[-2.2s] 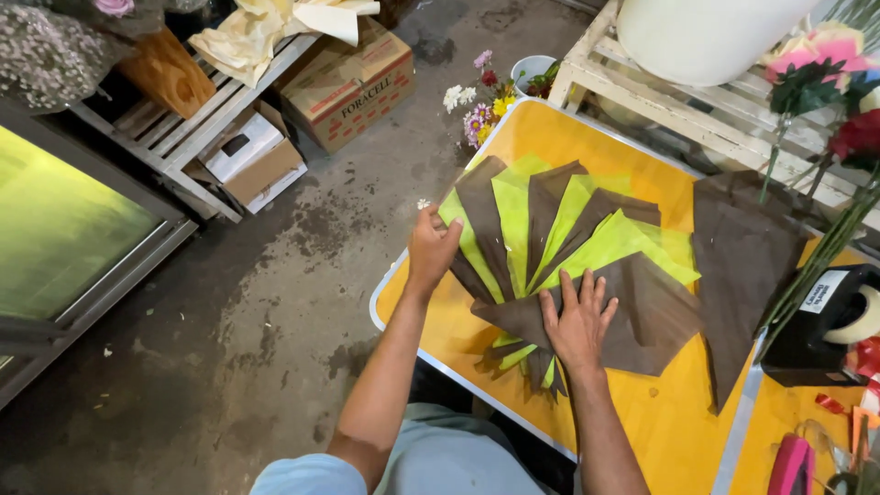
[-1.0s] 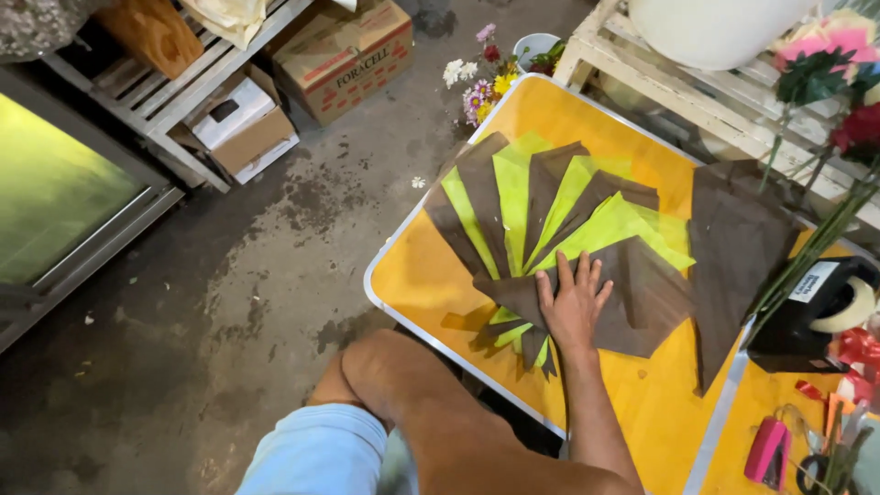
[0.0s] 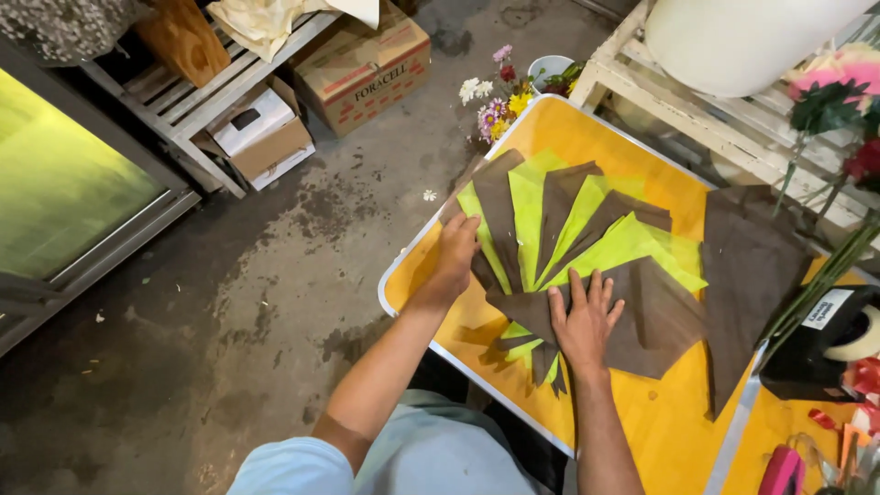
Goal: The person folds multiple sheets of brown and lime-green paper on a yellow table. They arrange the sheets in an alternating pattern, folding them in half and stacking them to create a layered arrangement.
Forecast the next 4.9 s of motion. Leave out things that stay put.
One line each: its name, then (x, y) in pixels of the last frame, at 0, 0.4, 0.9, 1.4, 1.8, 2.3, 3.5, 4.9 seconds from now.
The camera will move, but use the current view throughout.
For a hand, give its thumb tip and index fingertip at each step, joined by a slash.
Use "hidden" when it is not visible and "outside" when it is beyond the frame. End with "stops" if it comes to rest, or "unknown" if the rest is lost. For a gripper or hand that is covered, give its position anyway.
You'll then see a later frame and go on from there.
left hand: (477, 216)/(464, 214) (489, 229)/(487, 234) (493, 234)/(486, 214) (489, 221)/(482, 190) (492, 208)/(480, 181) (492, 220)/(489, 191) (509, 234)/(507, 213) (528, 222)/(523, 190)
right hand: (550, 290)/(570, 272) (550, 290)/(568, 272) (555, 288)/(574, 272) (557, 288)/(576, 272) (554, 287)/(574, 272) (553, 288)/(573, 273) (535, 300)/(574, 273) (542, 292)/(578, 271)

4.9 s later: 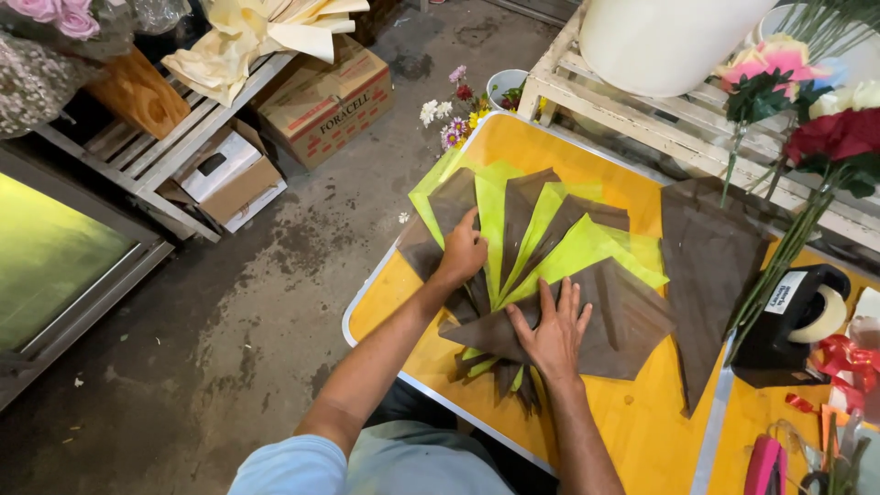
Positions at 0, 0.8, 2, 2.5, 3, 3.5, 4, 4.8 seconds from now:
left hand: (485, 238)/(477, 207) (489, 208)/(480, 189) (536, 256)/(524, 243) (540, 239)/(530, 229) (536, 231)/(540, 219) (540, 233)/(534, 229) (541, 223)/(532, 218) (535, 232)/(542, 215)

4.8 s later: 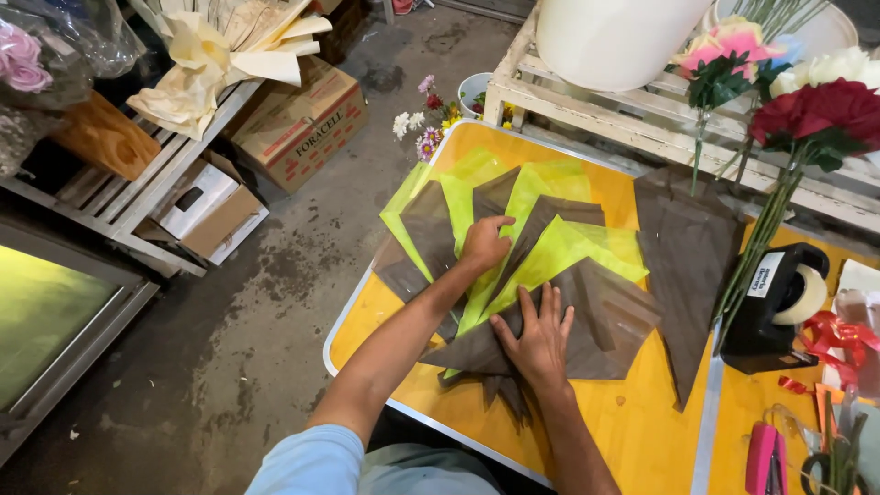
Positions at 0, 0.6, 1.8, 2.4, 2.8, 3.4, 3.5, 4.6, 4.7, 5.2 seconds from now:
fanned stack of brown and lime-green paper sheets: (513, 272) (516, 273) (483, 273) (485, 267) (484, 268) (488, 268) stops
left hand: (510, 238)/(515, 220) (492, 318)/(503, 303) (490, 367)/(484, 323) (490, 359)/(488, 313) (491, 358)/(489, 312) (491, 359)/(490, 311) (490, 360)/(490, 311) (491, 362)/(488, 309) (491, 363)/(487, 310) (490, 364)/(497, 318)
right hand: (489, 320)/(520, 290) (491, 322)/(519, 292) (573, 217)/(570, 209) (551, 203)/(556, 204) (562, 199)/(553, 183) (584, 207)/(588, 199) (587, 215)/(590, 205) (564, 225)/(574, 221) (566, 219)/(589, 220) (597, 219)/(604, 218)

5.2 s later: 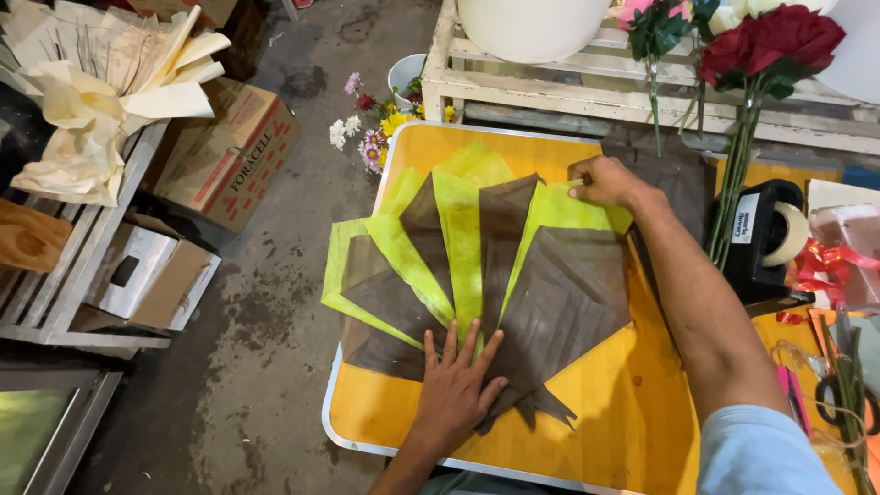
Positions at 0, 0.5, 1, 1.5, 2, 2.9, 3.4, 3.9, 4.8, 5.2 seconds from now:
fanned stack of brown and lime-green paper sheets: (478, 282) (477, 282) (460, 291) (456, 293) (455, 294) (461, 296) (464, 294) (462, 297) (477, 283) (472, 288)
left hand: (507, 381)/(502, 332) (506, 379)/(505, 340) (508, 379)/(499, 341) (505, 379)/(483, 342) (507, 379)/(485, 340) (511, 377)/(486, 340) (514, 380)/(486, 341) (508, 378)/(489, 339) (498, 381)/(486, 338) (499, 388)/(487, 347)
right hand: (572, 193)/(579, 191) (575, 181)/(578, 158) (490, 313)/(486, 275) (576, 246)/(584, 230) (573, 255)/(590, 233) (598, 264)/(629, 232) (606, 253)/(635, 231) (562, 272)/(565, 251) (489, 321)/(490, 293) (488, 322)/(490, 294)

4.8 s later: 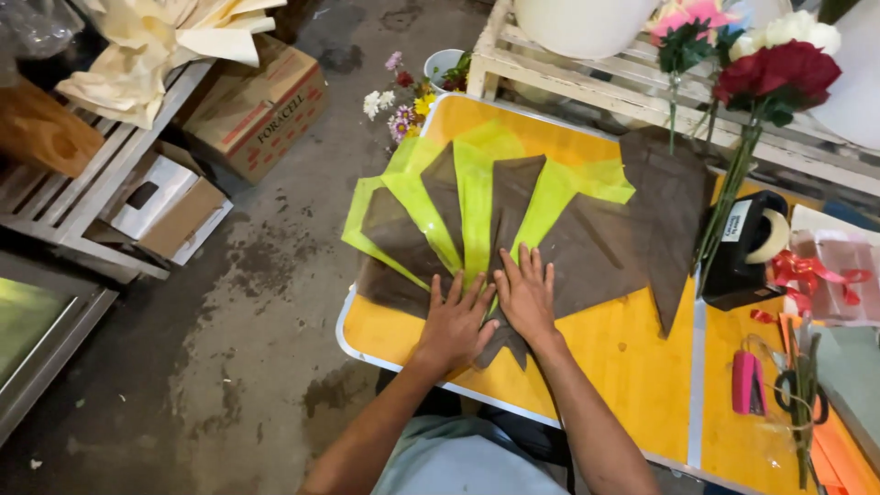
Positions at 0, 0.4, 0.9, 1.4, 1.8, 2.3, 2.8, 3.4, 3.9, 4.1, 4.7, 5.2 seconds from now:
left hand: (498, 324)/(494, 284) (501, 324)/(495, 287) (489, 331)/(485, 297) (489, 331)/(487, 291) (523, 308)/(530, 271) (519, 314)/(517, 275) (519, 313)/(515, 274) (518, 317)/(514, 277) (513, 322)/(510, 284) (513, 324)/(514, 286) (513, 323)/(518, 292) (514, 325)/(517, 298)
right hand: (497, 274)/(501, 252) (496, 275)/(500, 253) (500, 262)/(508, 240) (513, 240)/(525, 219) (512, 240)/(523, 219) (521, 232)/(531, 209) (571, 179)/(579, 161) (568, 255)/(573, 231) (515, 267)/(515, 243) (514, 245)/(515, 220) (527, 192)/(533, 169) (488, 268)/(477, 247)

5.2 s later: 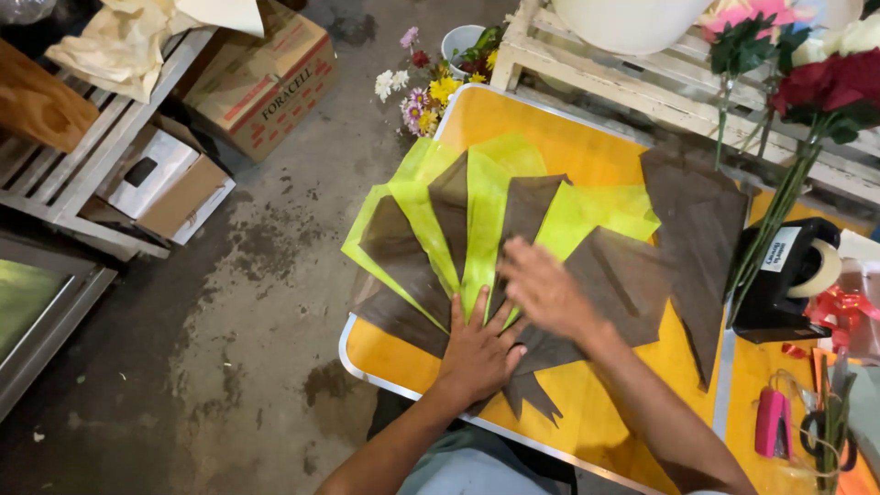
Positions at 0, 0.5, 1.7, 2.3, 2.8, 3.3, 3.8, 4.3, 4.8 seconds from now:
fanned stack of brown and lime-green paper sheets: (500, 261) (496, 263) (486, 262) (485, 261) (486, 258) (478, 257) (492, 258) stops
right hand: (502, 288)/(492, 265) (499, 280)/(485, 253) (447, 254)/(431, 228) (421, 182)/(414, 156) (411, 251)/(392, 223) (393, 192)/(382, 166) (534, 297)/(529, 268) (581, 214)/(580, 192) (548, 298)/(554, 266)

